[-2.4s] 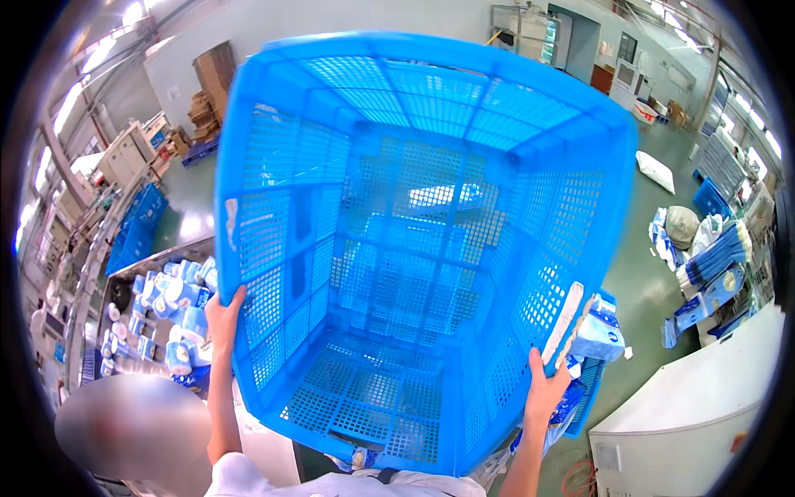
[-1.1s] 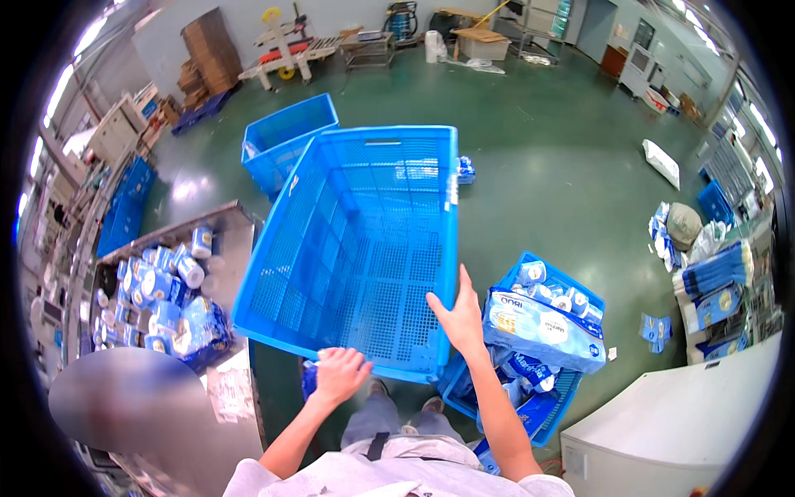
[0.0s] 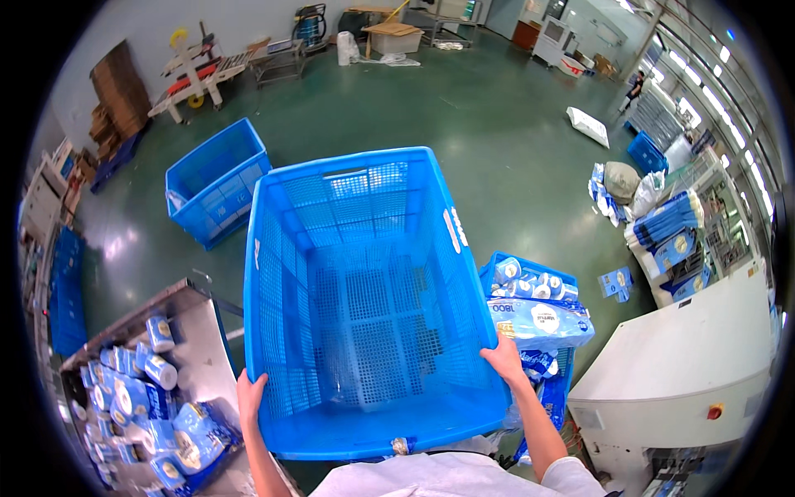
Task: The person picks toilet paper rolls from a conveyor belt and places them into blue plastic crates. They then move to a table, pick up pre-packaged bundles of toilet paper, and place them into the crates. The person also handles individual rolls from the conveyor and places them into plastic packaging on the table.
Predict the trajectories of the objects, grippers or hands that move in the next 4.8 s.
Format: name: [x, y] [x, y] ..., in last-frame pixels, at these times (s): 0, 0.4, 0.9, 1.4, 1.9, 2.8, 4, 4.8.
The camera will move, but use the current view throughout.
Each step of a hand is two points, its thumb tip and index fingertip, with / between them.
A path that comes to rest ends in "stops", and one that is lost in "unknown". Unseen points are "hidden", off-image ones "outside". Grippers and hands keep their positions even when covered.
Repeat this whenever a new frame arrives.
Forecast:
empty blue plastic crate with white labels: [370, 304] [397, 246] [488, 149] [495, 163] stops
empty blue plastic crate: hidden hidden [471, 216] [471, 216] [386, 328] [363, 367] stops
blue toilet paper pack: [551, 400] [551, 400] [551, 400] [551, 400] [551, 400] [529, 428] outside outside
left hand: [264, 376]/[257, 370] [266, 341]/[260, 329] [406, 130]/[396, 129] [432, 336]/[429, 325] [351, 401]/[349, 401] outside outside outside
right hand: [486, 349]/[489, 339] [515, 301]/[515, 289] [570, 195]/[569, 192] [487, 319]/[482, 309] [479, 409]/[479, 400] [543, 434]/[550, 430] outside outside

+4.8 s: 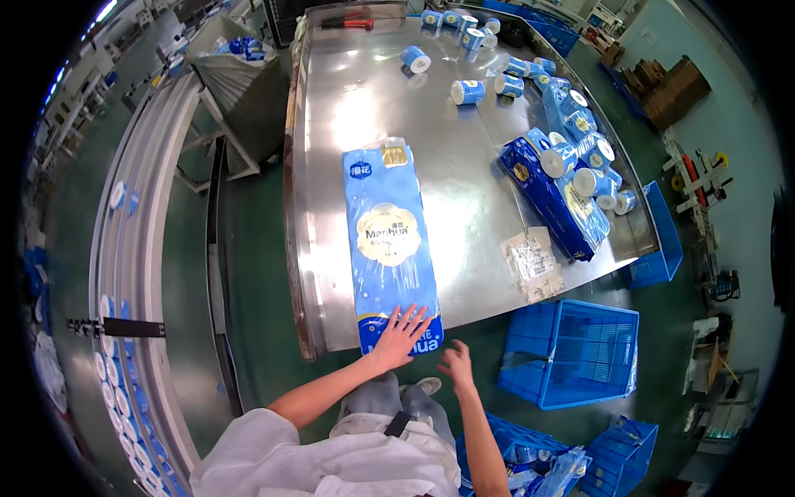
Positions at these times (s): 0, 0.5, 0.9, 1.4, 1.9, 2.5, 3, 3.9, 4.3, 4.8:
blue toilet paper pack: [390, 246] [337, 186] [350, 98] stops
blue toilet paper pack: [507, 485] [507, 485] [507, 485] [507, 485] [506, 487] outside [597, 491] [364, 272] [350, 236] [361, 254]
left hand: [411, 359]/[429, 321] [368, 300]/[361, 267] [399, 383]/[400, 369] [439, 464]/[437, 455] [427, 464]/[420, 461] [426, 463]/[421, 460] [506, 442]/[496, 462] [390, 364]/[406, 335] [375, 310]/[387, 284] [437, 488]/[441, 476]
right hand: [442, 351]/[450, 342] [373, 266]/[382, 247] [395, 332]/[392, 314] outside [503, 473]/[497, 478] outside outside [457, 449]/[452, 443] [454, 494]/[450, 492] [483, 477]/[473, 480]

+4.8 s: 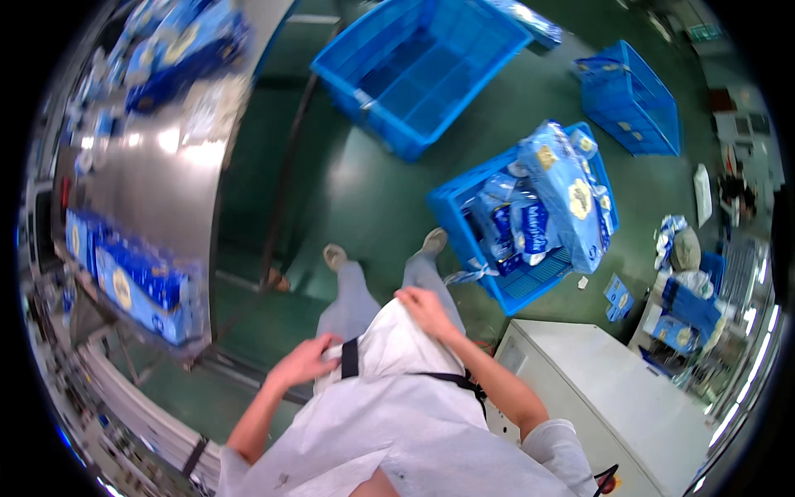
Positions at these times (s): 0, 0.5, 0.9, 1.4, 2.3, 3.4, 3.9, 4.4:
blue toilet paper pack marked 1800: [566, 195] [566, 195] [566, 195] [568, 188] [543, 220] [487, 236] [335, 263] [158, 314]
left hand: [339, 362]/[339, 342] [389, 311]/[387, 305] [354, 282]/[354, 280] [343, 378]/[343, 376] [423, 280]/[418, 276] [455, 216]/[433, 213] [248, 299]/[224, 275] [97, 314]/[80, 311]
right hand: [399, 294]/[403, 301] [479, 304]/[483, 306] [524, 171]/[515, 170] [527, 129]/[516, 131] [501, 248]/[495, 260] [573, 242]/[565, 245] [484, 241]/[476, 241] [259, 361]/[258, 358]

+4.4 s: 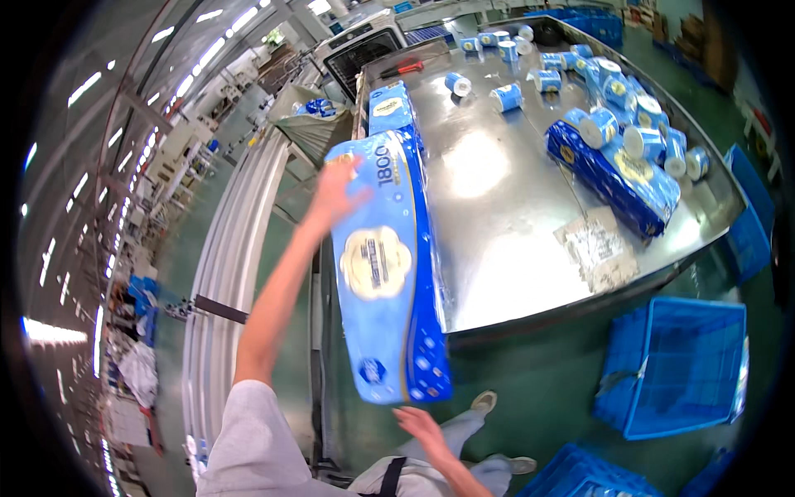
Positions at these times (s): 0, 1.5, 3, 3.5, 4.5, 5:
blue crate of toilet paper: [590, 477] outside outside stops
blue toilet paper pack marked 1800: [388, 263] [381, 107] stops
blue toilet paper pack: hidden outside hidden [604, 463] [390, 236] [403, 195]
left hand: [367, 191]/[358, 159] [457, 478]/[459, 475] outside [557, 392]/[596, 400] [392, 315]/[394, 282] [435, 291]/[436, 269]
right hand: [408, 421]/[403, 411] outside unknown

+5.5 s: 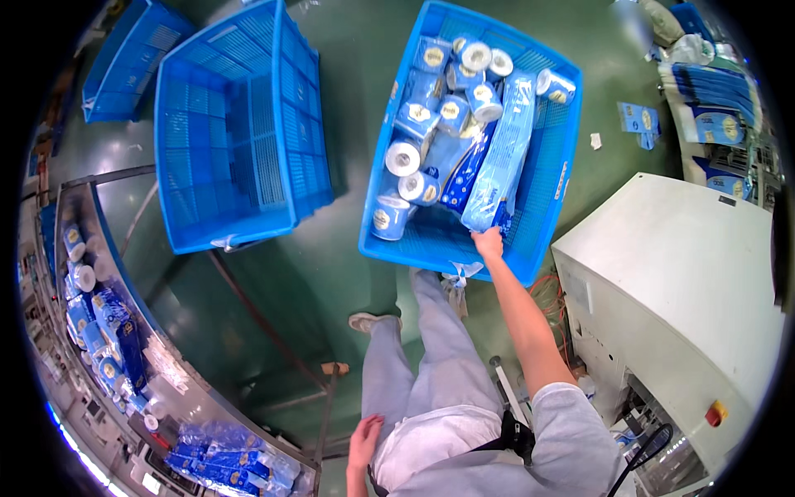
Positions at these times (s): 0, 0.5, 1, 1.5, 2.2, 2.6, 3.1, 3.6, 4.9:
blue toilet paper pack: [502, 155] [497, 153] [506, 196] [240, 475] outside outside outside outside hidden
left hand: [377, 425]/[376, 415] [370, 420]/[370, 413] [384, 397]/[384, 387] [253, 423]/[293, 372] outside outside [282, 496]/outside [264, 496]/outside [348, 434]/[351, 433]
right hand: [471, 232]/[493, 229] [473, 235]/[467, 240] [554, 214]/[552, 218] outside outside/[302, 496] [306, 486]/[305, 484] [267, 493]/outside [262, 476]/[246, 476] [463, 257]/[478, 244]

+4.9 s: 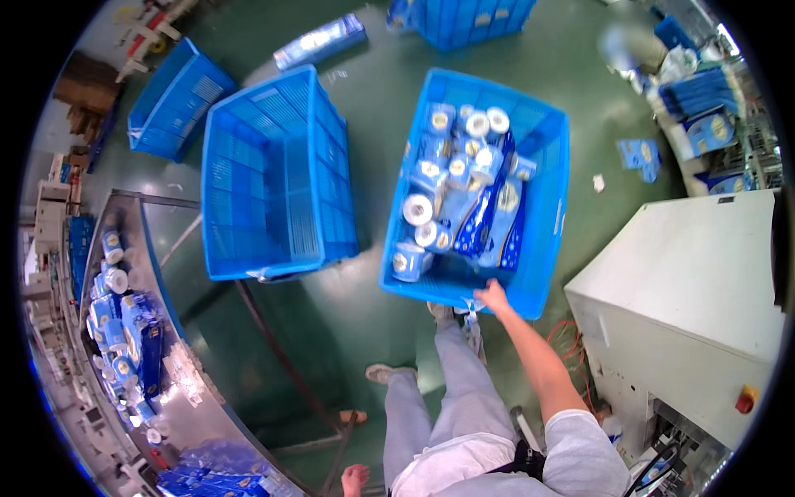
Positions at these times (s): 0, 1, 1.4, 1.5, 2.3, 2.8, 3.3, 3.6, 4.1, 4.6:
blue toilet paper pack marked 1800: [472, 205] [476, 206] [460, 341] [443, 368] [230, 460] outside outside [229, 495] [226, 460] [219, 496]
left hand: [359, 465]/[362, 465] [414, 444]/[416, 442] [442, 378]/[449, 372] [432, 366]/[442, 358] [284, 492]/[277, 476] outside outside outside outside outside
right hand: [473, 291]/[488, 279] [505, 245]/[510, 243] [558, 357]/[549, 349] [524, 352]/[511, 359] outside/[328, 472] outside/[278, 495] outside/[248, 485] outside/[230, 488] [235, 491]/[231, 481] [217, 488]/[218, 480]

